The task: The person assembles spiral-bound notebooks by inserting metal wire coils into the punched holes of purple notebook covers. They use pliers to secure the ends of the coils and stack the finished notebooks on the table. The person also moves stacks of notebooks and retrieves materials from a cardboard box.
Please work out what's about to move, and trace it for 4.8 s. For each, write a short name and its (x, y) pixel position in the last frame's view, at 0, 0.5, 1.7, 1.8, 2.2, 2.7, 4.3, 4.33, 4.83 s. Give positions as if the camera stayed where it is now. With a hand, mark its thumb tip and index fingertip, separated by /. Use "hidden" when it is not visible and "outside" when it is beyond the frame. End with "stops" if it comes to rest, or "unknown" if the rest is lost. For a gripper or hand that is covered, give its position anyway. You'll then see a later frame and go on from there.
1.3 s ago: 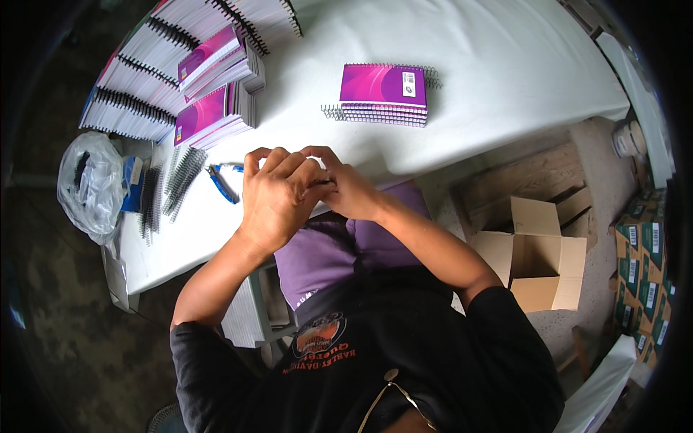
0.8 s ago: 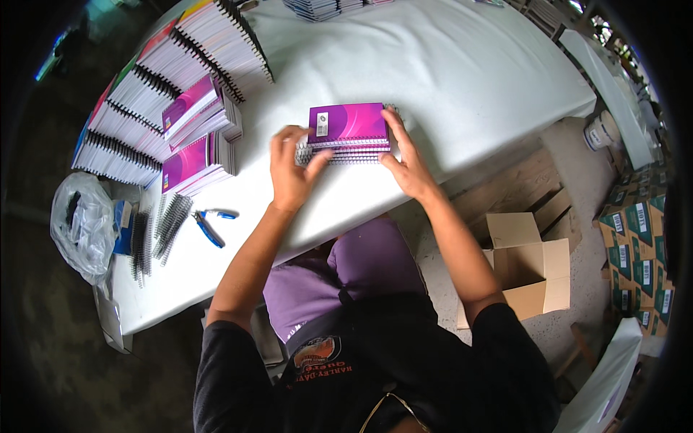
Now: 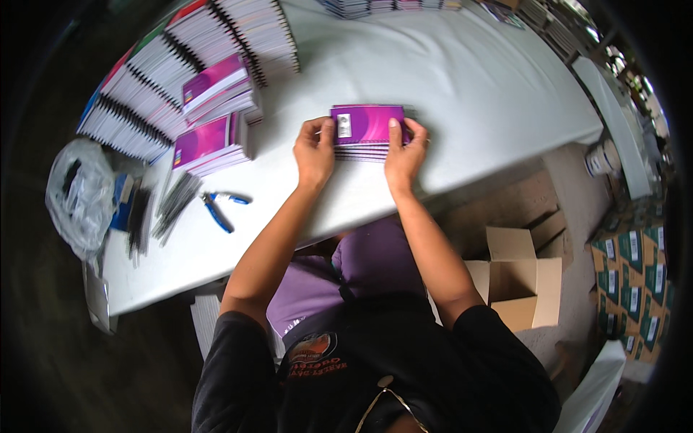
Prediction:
purple notebook: (201, 142) (277, 177) (310, 200) (308, 200) (309, 199) (306, 202) (299, 229) (302, 230) (309, 214)
metal spiral coil: hidden hidden (144, 186) (146, 182) (239, 224) (229, 231) (256, 218) (252, 220) (290, 206)
left hand: (333, 122)/(330, 122) (274, 202)/(278, 179) (137, 181)/(144, 179) (149, 175)/(159, 176) (250, 201)/(257, 223) (246, 189)/(244, 217) (309, 241)/(249, 191) (302, 229)/(235, 181) (337, 253)/(304, 198)
right hand: (394, 122)/(409, 122) (324, 174)/(309, 179) (315, 204)/(305, 188) (316, 202)/(306, 186) (319, 200)/(307, 187) (317, 205)/(304, 192) (311, 229)/(296, 211) (310, 232)/(292, 213) (310, 225)/(303, 183)

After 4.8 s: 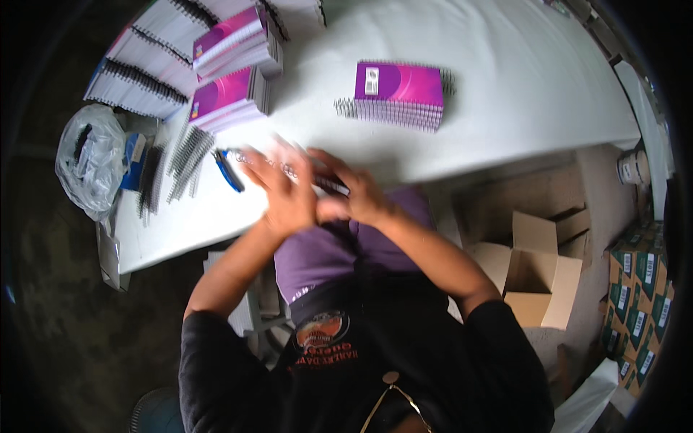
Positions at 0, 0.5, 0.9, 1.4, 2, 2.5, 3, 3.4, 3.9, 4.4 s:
purple notebook: (319, 182) (324, 172) (332, 156) (396, 81) (382, 80) (374, 79) stops
purple notebook: (221, 93) (221, 93) (221, 93) (221, 93) (221, 93) (298, 155) (323, 157) stops
metal spiral coil: (298, 173) (303, 167) (331, 140) (406, 63) (387, 61) (375, 60) stops
metal spiral coil: hidden hidden hidden hidden hidden hidden hidden (173, 140) (252, 171) (251, 174)
left hand: (349, 226)/(315, 165) (340, 183)/(340, 166) (332, 145)/(301, 101) (384, 87)/(372, 77) (346, 81)/(341, 79) (304, 188)/(315, 164) (193, 145)/(188, 148) (180, 143)/(177, 144) (261, 162)/(263, 164) (259, 156)/(263, 169)
right hand: (320, 193)/(314, 148) (325, 177)/(328, 128) (337, 154)/(354, 114) (438, 86)/(441, 83) (422, 75)/(422, 70) (317, 132)/(303, 134) (328, 160)/(317, 143) stops

